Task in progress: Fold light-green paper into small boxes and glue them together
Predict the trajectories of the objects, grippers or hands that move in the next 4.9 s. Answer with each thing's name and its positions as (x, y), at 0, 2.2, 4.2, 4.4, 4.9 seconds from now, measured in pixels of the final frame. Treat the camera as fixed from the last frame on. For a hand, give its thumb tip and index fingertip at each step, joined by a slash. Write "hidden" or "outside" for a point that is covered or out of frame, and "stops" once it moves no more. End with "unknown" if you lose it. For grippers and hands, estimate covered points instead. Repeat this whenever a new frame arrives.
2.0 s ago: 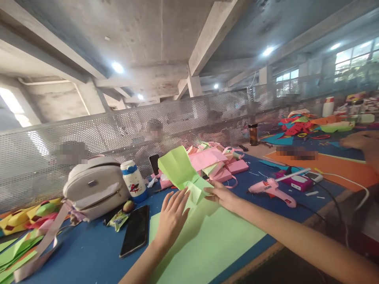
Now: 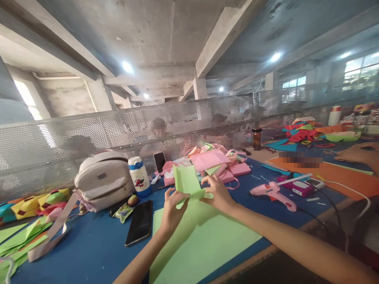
folded light-green paper box: (189, 185) (188, 180) (164, 174) (157, 170) (179, 172)
left hand: (186, 197)/(191, 197) (188, 189)/(186, 184) (156, 169)/(155, 167) (156, 168)/(153, 166) (176, 181)/(181, 183)
right hand: (200, 199)/(198, 196) (190, 191)/(192, 184) (204, 166)/(199, 167) (202, 169)/(198, 169) (193, 178)/(189, 170)

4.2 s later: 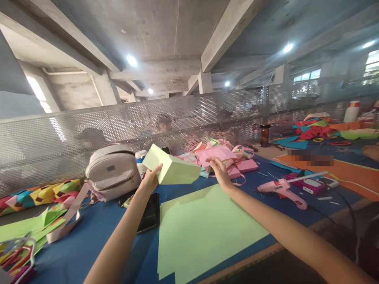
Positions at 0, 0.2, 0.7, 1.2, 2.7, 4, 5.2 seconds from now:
folded light-green paper box: (171, 167) (164, 163) (186, 165) (191, 167) (198, 163) (197, 165) (197, 166)
left hand: (163, 162)/(162, 160) (163, 161)/(160, 160) (183, 175)/(188, 176) (189, 177)/(193, 179) (182, 171)/(180, 166) (181, 169)/(180, 169) (181, 169)/(184, 169)
right hand: (210, 161)/(206, 161) (208, 163)/(205, 163) (200, 172)/(196, 164) (197, 178)/(193, 175) (201, 170)/(203, 167) (199, 174)/(201, 167) (198, 175)/(201, 168)

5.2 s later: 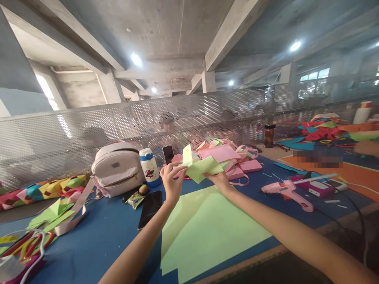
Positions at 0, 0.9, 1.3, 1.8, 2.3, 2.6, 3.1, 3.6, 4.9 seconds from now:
left hand: (185, 167)/(187, 168) (187, 169)/(190, 165) (187, 171)/(190, 162) (188, 174)/(192, 162) (190, 175)/(193, 161) (188, 174)/(187, 158) (179, 202)/(172, 187) (180, 202)/(175, 188) (185, 212)/(183, 198)
right hand: (202, 173)/(204, 167) (202, 174)/(204, 168) (202, 174)/(204, 169) (202, 174)/(204, 168) (202, 174)/(203, 170) (201, 174)/(204, 173) (200, 176)/(203, 175) stops

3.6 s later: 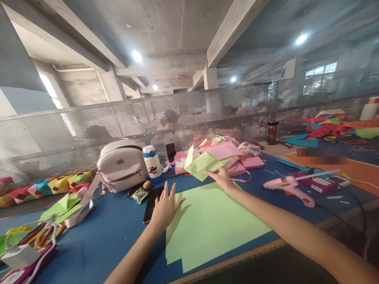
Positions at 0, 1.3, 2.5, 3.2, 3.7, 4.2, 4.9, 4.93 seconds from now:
folded light-green paper box: (203, 164) (202, 166) (197, 168) (193, 166) (174, 163) (188, 168) (199, 185) (200, 185)
left hand: (183, 197)/(177, 184) (188, 206)/(186, 194) (194, 185)/(178, 163) (190, 180)/(174, 164) (172, 170)/(156, 161) (176, 166)/(170, 162) (184, 173)/(186, 173) (185, 173)/(187, 173)
right hand: (203, 172)/(205, 171) (202, 173)/(205, 173) (199, 175)/(202, 177) (198, 176)/(200, 178) (204, 216)/(198, 200) (203, 174)/(200, 171) (188, 172)/(183, 169) (188, 172)/(184, 170)

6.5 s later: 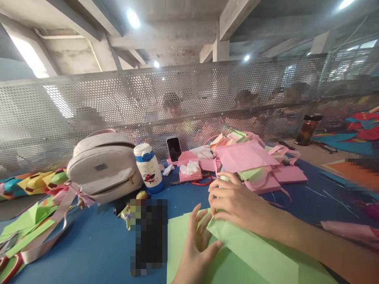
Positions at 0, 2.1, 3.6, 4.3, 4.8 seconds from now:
folded light-green paper box: (243, 238) (243, 256) (246, 259) stops
left hand: (217, 238)/(201, 205) (203, 232)/(195, 202) (206, 234)/(197, 202) (206, 233)/(196, 201) (207, 236)/(197, 201)
right hand: (211, 212)/(217, 216) (206, 214)/(210, 217) (203, 224)/(208, 230) (205, 223)/(209, 227) (205, 224)/(207, 229)

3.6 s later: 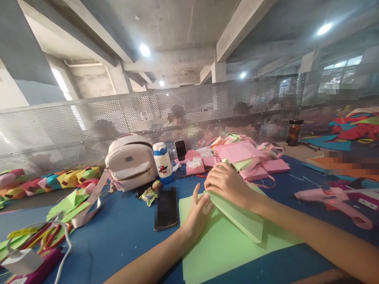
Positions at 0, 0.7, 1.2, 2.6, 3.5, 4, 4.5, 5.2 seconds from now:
left hand: (207, 192)/(201, 181) (207, 193)/(200, 180) (207, 193)/(201, 180) (208, 192)/(206, 187) (209, 193)/(207, 184) (207, 193)/(205, 183) stops
right hand: (205, 185)/(208, 189) (206, 184)/(209, 187) (206, 185)/(207, 189) (204, 188)/(204, 190) (207, 187)/(201, 190) (213, 184)/(204, 189) (210, 187)/(202, 192) (207, 191)/(200, 195)

